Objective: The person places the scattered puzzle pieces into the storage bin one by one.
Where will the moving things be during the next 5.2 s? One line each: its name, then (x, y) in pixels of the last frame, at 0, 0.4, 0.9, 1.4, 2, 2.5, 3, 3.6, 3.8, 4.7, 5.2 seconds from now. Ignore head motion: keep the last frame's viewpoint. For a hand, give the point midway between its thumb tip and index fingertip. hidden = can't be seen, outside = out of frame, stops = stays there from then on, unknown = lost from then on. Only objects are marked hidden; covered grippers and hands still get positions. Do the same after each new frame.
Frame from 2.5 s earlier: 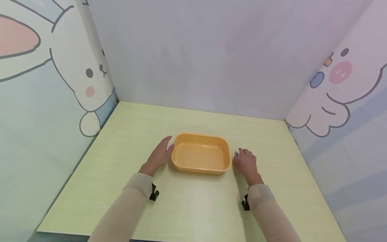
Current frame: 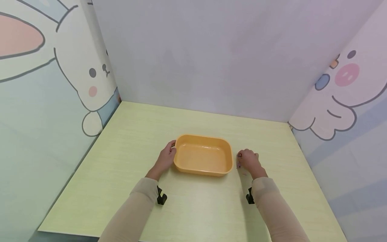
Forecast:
small purple puzzle piece: (240, 155) (240, 154) (241, 152) (241, 149) (238, 146) (231, 144) (222, 143) (213, 142) (211, 142) (198, 142) (193, 144)
right hand: (240, 159) (240, 156) (240, 154) (241, 151) (237, 147) (230, 147) (221, 147) (212, 146) (210, 146) (197, 147) (191, 148)

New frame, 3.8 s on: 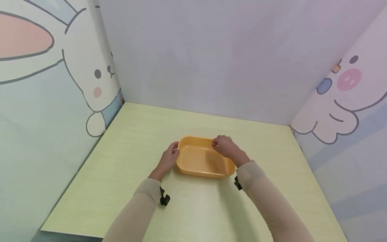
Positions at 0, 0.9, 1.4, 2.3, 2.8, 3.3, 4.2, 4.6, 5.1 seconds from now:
small purple puzzle piece: (215, 145) (202, 144) (196, 146) (191, 149) hidden hidden hidden (189, 152) (189, 152)
right hand: (213, 148) (201, 149) (195, 150) (193, 153) (190, 152) (190, 152) (190, 153) (190, 153) (194, 149)

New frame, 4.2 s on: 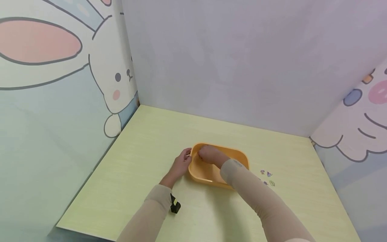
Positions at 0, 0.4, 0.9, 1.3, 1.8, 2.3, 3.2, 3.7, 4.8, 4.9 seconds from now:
right hand: (203, 160) (203, 160) (207, 155) (213, 152) (225, 150) (236, 149) (253, 156) (258, 161) (264, 173) (265, 173)

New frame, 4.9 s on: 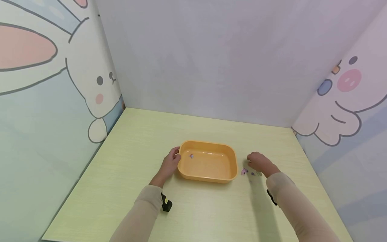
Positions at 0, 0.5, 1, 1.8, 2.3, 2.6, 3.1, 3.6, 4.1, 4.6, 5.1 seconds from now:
small pink-purple puzzle piece: hidden (249, 161) (249, 161) (248, 156) (243, 152) (240, 150) (232, 148) (221, 147) (214, 148) (211, 149) (204, 152)
right hand: (251, 165) (252, 166) (250, 166) (248, 158) (243, 154) (240, 153) (231, 151) (221, 151) (214, 152) (210, 153) (204, 155)

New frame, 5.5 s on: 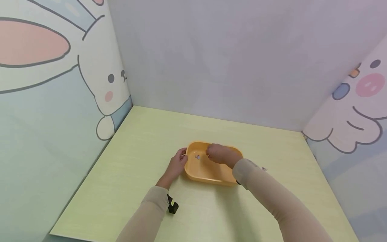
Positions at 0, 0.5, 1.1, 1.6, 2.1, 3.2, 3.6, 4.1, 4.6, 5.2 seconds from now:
right hand: (210, 159) (210, 160) (209, 161) (210, 161) (211, 160) (218, 157) (223, 157) (229, 156) (236, 156) (244, 158)

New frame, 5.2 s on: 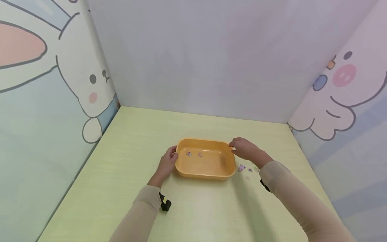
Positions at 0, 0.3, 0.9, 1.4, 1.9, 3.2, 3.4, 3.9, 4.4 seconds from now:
right hand: (232, 152) (236, 156) (238, 162) (240, 165) (242, 168) (244, 170) (244, 170) (244, 168) (245, 166)

